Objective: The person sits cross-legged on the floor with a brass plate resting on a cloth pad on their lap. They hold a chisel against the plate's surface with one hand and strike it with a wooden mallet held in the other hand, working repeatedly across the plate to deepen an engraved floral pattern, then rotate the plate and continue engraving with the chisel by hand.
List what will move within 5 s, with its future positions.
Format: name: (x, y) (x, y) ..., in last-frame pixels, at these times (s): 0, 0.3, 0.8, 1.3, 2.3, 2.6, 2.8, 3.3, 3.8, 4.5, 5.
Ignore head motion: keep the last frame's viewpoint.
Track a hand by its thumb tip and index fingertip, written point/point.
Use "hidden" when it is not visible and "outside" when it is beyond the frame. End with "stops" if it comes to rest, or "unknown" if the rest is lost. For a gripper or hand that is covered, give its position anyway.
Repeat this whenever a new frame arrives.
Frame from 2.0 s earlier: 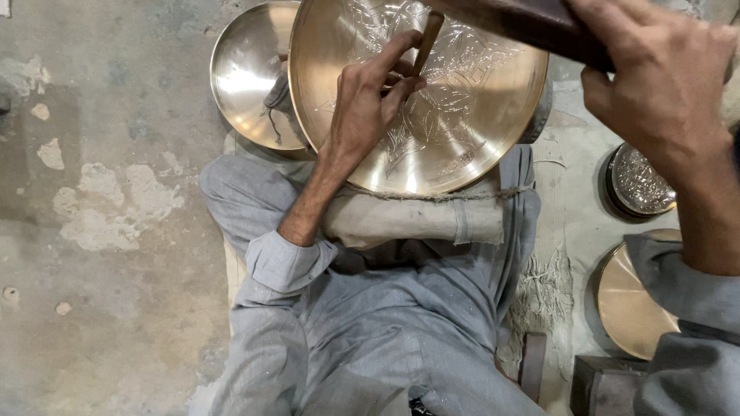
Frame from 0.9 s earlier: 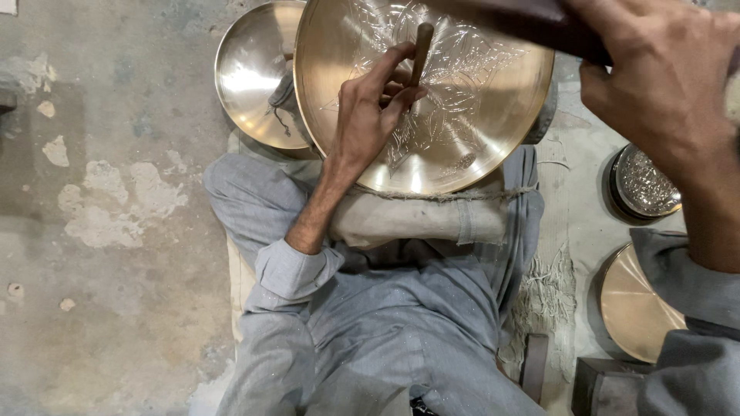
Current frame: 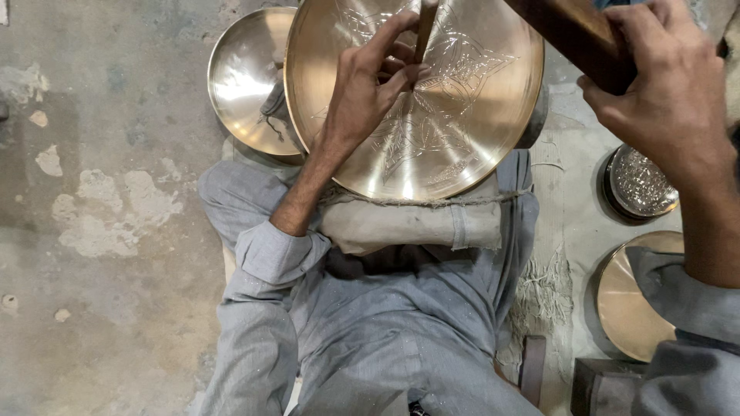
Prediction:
slim metal chisel: (422, 39) (426, 39) (425, 41) (421, 43) (422, 45) (422, 48) (422, 48) (427, 50) (430, 53) (434, 60) (436, 64)
dark wooden mallet stick: (572, 32) (609, 33) (612, 30) (590, 29) (591, 32) (582, 38) (588, 36) (574, 36) (550, 36) (585, 52) (604, 58)
left hand: (424, 66)/(421, 18) (423, 64)/(426, 22) (424, 64)/(425, 25) (419, 61)/(420, 16) (424, 72)/(420, 28) (422, 70)/(422, 30) (422, 75)/(419, 32) (421, 77)/(427, 41) (420, 74)/(429, 40) (423, 81)/(433, 45) (421, 87)/(432, 50)
right hand: (591, 77)/(619, 14) (586, 65)/(615, 6) (614, 48)/(611, 24) (610, 44)/(610, 32) (587, 45)/(587, 41) (580, 55)/(581, 40) (588, 51)/(583, 41) (598, 63)/(593, 44) (603, 67)/(582, 25) (569, 80)/(568, 35) (576, 86)/(594, 30)

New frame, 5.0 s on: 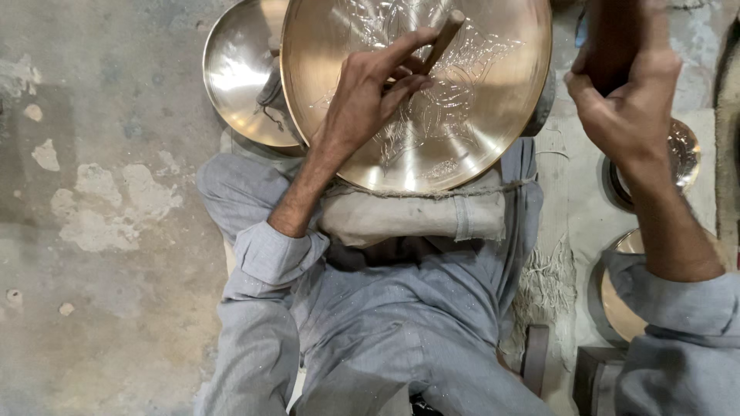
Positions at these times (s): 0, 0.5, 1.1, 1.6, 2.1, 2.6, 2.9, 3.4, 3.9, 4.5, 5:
slim metal chisel: (437, 50) (432, 55) (429, 50) (433, 56) (435, 57) (437, 63) (440, 70) (400, 26) (435, 28) (436, 33) (445, 42)
dark wooden mallet stick: (613, 40) (599, 46) (629, 45) (540, 40) (529, 42) (523, 56) (517, 54) (584, 63) (618, 70) (620, 51) (611, 53)
left hand: (422, 74)/(433, 35) (422, 81)/(430, 42) (422, 73)/(427, 34) (426, 79)/(432, 45) (425, 75)/(437, 40) (423, 81)/(437, 49) (422, 88)/(442, 56) (409, 47)/outside (422, 56)/(435, 9) (426, 56)/(439, 12) (429, 61)/(448, 22)
right hand: (582, 71)/(603, 11) (578, 81)/(605, 12) (604, 68)/(630, 21) (591, 73)/(587, 31) (577, 85)/(575, 44) (559, 110)/(561, 66) (569, 108)/(572, 77) (547, 133)/(583, 87) (568, 118)/(629, 78) (588, 85)/(628, 17) (582, 86)/(616, 25)

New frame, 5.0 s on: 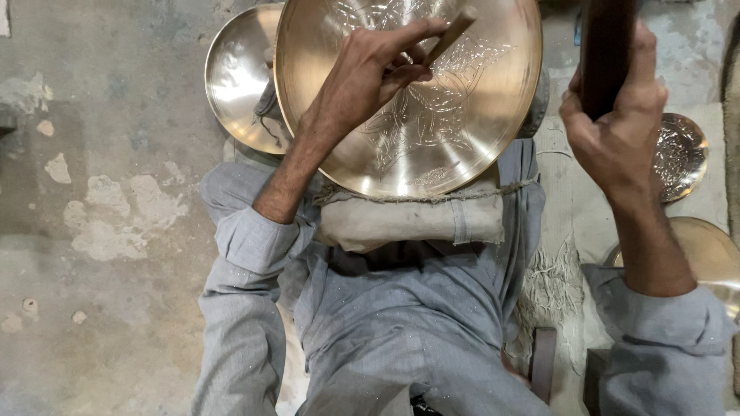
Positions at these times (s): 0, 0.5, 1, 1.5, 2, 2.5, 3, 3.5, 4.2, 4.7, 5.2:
slim metal chisel: (441, 46) (448, 55) (439, 48) (438, 45) (450, 55) (459, 74) (432, 40) (438, 45) (453, 66) (447, 62) (440, 49)
dark wooden mallet stick: (607, 52) (608, 56) (613, 50) (552, 53) (559, 70) (564, 114) (562, 74) (568, 62) (617, 68) (614, 68) (560, 63)
left hand: (426, 66)/(443, 27) (428, 73)/(452, 36) (423, 64)/(440, 30) (425, 65)/(440, 26) (433, 69)/(456, 32) (435, 81)/(459, 61) (420, 59)/(432, 21) (423, 63)/(439, 32) (434, 75)/(459, 46) (429, 76)/(450, 40) (427, 67)/(443, 33)
right hand: (579, 86)/(611, 24) (572, 107)/(590, 65) (582, 86)/(602, 50) (569, 111)/(592, 50) (569, 129)/(577, 83) (546, 147)/(546, 135) (557, 147)/(580, 115) (593, 107)/(597, 44) (564, 115)/(578, 96) (563, 119)/(582, 88) (576, 118)/(590, 84)

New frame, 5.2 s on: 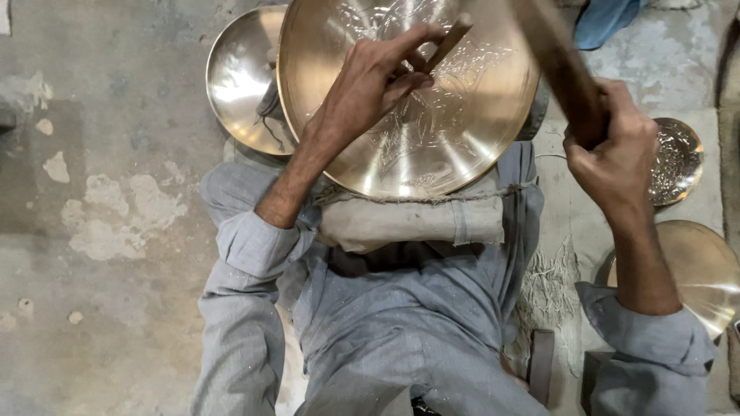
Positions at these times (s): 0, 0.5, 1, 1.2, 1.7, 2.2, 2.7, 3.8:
slim metal chisel: (441, 52) (447, 56) (456, 73) (460, 77) (441, 61) (438, 54) (447, 56) (458, 82)
dark wooden mallet stick: (558, 67) (562, 80) (587, 96) (626, 86) (553, 92) (568, 82) (607, 72) (609, 89)
left hand: (428, 70)/(444, 37) (432, 72)/(451, 38) (436, 81)/(461, 61) (437, 84)/(460, 70) (431, 80)/(457, 49) (426, 74)/(440, 33) (431, 76)/(448, 39) (432, 90)/(459, 68)
right hand: (574, 122)/(588, 88) (573, 129)/(582, 94) (545, 137)/(553, 130) (543, 148)/(555, 139) (549, 166)/(564, 134) (526, 152)/(550, 131) (546, 117)/(565, 119) (532, 155)/(543, 162)

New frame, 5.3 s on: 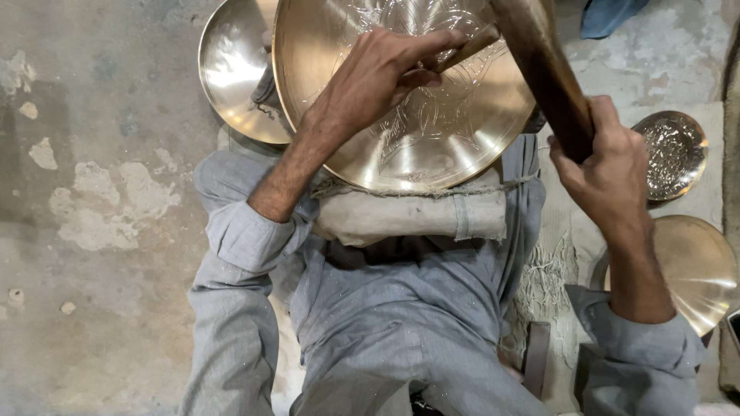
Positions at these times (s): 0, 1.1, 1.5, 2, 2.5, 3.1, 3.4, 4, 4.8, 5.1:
slim metal chisel: (459, 54) (457, 68) (444, 44) (456, 53) (463, 73) (455, 64) (444, 56) (450, 54) (464, 80) (462, 79)
dark wooden mallet stick: (546, 72) (535, 91) (593, 80) (551, 69) (538, 82) (568, 76) (633, 70) (629, 73) (643, 83) (536, 101)
left hand: (435, 78)/(458, 40) (439, 83)/(463, 56) (429, 68)/(447, 23) (436, 76)/(457, 37) (439, 84)/(465, 66) (430, 81)/(456, 48) (425, 78)/(442, 37) (432, 79)/(453, 34) (438, 87)/(469, 63) (435, 85)/(463, 67)
right hand: (554, 140)/(577, 119) (537, 160)/(557, 145) (552, 129)/(590, 103) (566, 118)/(588, 98) (545, 141)/(558, 131) (560, 135)/(590, 113) (563, 134)/(593, 113) (574, 131)/(606, 84) (551, 145)/(557, 137) (554, 154)/(564, 136)

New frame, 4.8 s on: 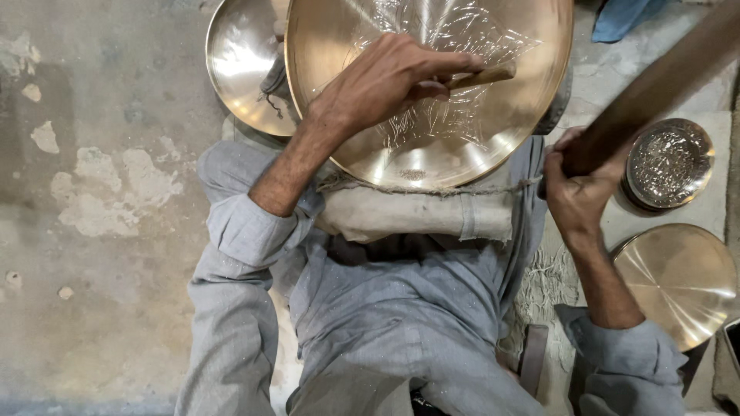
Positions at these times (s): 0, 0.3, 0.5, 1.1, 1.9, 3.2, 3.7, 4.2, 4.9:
slim metal chisel: (474, 79) (471, 77) (462, 58) (466, 65) (460, 60) (360, 52) (265, 149) (285, 123) (415, 20)
dark wooden mallet stick: (653, 88) (545, 103) (554, 99) (642, 81) (600, 114) (592, 104) (545, 54) outside (629, 78)
left hand: (447, 84)/(480, 62) (444, 83)/(474, 65) (444, 74)/(469, 41) (442, 76)/(471, 51) (438, 80)/(461, 39) (383, 78)/(376, 29) (289, 170)/(269, 138) (309, 144)/(288, 100) (416, 53)/outside
right hand: (558, 148)/(564, 140) (560, 157)/(571, 139) (575, 159)/(582, 132) (588, 139)/(601, 115) (576, 148)/(588, 114) (536, 165)/(560, 152) (500, 135)/(521, 111) outside (489, 166)/(507, 156)

